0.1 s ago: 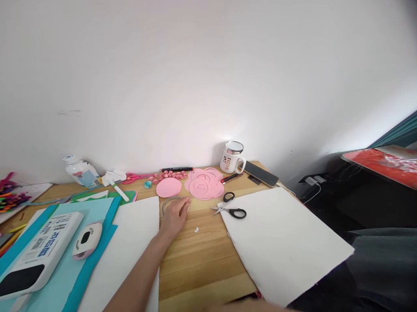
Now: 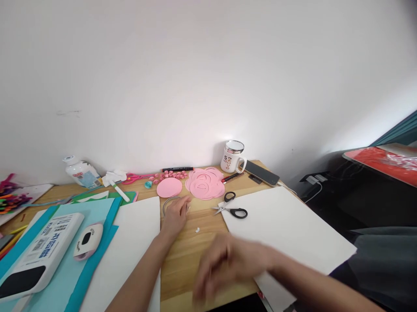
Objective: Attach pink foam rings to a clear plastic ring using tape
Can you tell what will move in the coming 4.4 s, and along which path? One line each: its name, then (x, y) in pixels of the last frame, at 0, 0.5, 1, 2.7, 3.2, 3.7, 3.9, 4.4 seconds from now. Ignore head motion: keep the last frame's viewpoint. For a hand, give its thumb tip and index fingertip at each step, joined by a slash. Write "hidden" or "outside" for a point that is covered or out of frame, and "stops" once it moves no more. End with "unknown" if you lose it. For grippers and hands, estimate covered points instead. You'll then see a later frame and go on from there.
pink spiral-cut strip: (203, 185) (201, 184) (200, 186) (188, 205) (187, 210) (187, 212) (186, 212) (190, 211)
left hand: (186, 203)/(193, 197) (185, 201)/(191, 195) (185, 200)/(188, 193) (179, 196)/(180, 190) (184, 200)/(182, 195) (183, 200)/(182, 195) (184, 200)/(182, 194) (187, 201)/(186, 195)
right hand: (202, 288)/(194, 288) (202, 183)/(202, 179) (202, 180)/(203, 179) (206, 198)/(196, 195) unknown

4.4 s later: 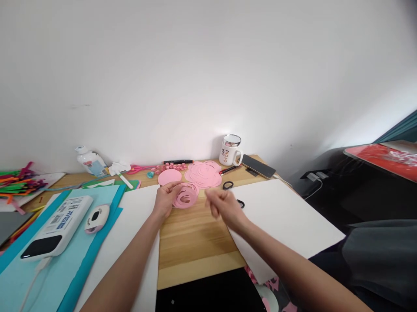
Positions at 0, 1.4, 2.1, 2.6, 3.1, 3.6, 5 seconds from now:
pink spiral-cut strip: (186, 195) (186, 209) (188, 209) (188, 209) (188, 209) (188, 208) (192, 207)
left hand: (184, 186)/(184, 183) (190, 186)/(190, 190) (190, 186)/(189, 190) (189, 186)/(189, 190) (190, 186)/(189, 189) (191, 187)/(189, 189) (194, 189)/(192, 193)
right hand: (201, 198)/(203, 209) (192, 190)/(188, 188) (193, 186)/(189, 189) (193, 187)/(188, 188) (193, 188)/(189, 189) (192, 188)/(190, 186) (196, 187)/(195, 183)

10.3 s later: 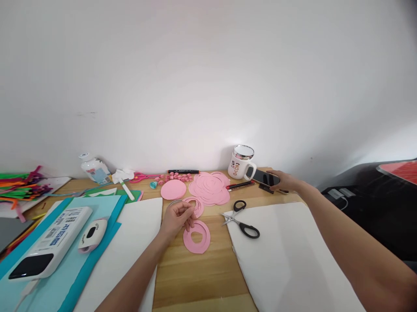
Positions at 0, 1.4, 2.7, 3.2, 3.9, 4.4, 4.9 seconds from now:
pink spiral-cut strip: (196, 227) (194, 226) (193, 224) (194, 226) (190, 230) (187, 234) (186, 237)
left hand: (196, 208)/(194, 212) (189, 202)/(189, 204) (189, 201)/(188, 205) (192, 203)/(191, 207) (192, 204)/(192, 210) (194, 209)/(190, 219) (196, 213)/(190, 224)
right hand: (269, 186)/(267, 172) (194, 201)/(187, 203) (193, 200)/(187, 202) (192, 206)/(192, 207) (192, 213)/(197, 212) (189, 224)/(196, 212) (187, 232)/(193, 211)

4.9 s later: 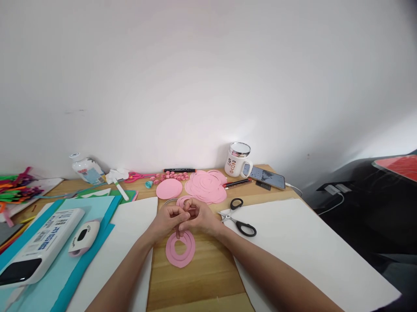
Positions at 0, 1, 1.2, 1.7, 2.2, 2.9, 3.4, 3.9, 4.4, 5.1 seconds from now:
pink spiral-cut strip: (180, 238) (183, 228) (183, 227) (183, 229) (181, 228) (184, 229) (188, 224) stops
left hand: (191, 213)/(184, 224) (186, 205)/(186, 210) (186, 205)/(186, 210) (185, 203)/(186, 209) (184, 202)/(184, 207) stops
right hand: (182, 233)/(188, 211) (187, 207)/(189, 207) (188, 206)/(191, 205) (187, 207)/(188, 204) (187, 206)/(186, 201) (189, 203)/(187, 200) (190, 202)/(190, 198) (189, 203)/(190, 201) (190, 202)/(191, 198) (191, 201)/(189, 197)

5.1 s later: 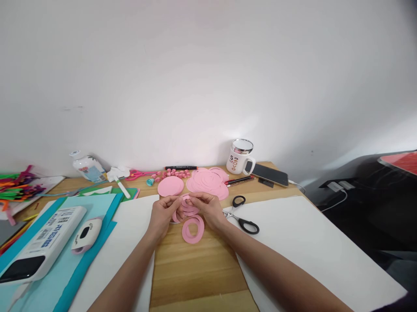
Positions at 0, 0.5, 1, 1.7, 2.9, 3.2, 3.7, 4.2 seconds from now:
left hand: (183, 199)/(184, 203) (187, 200)/(186, 207) (186, 200)/(186, 205) (186, 201)/(187, 204) (187, 201)/(188, 203) (187, 201)/(187, 204) (175, 192)/(178, 200) (185, 199)/(187, 200)

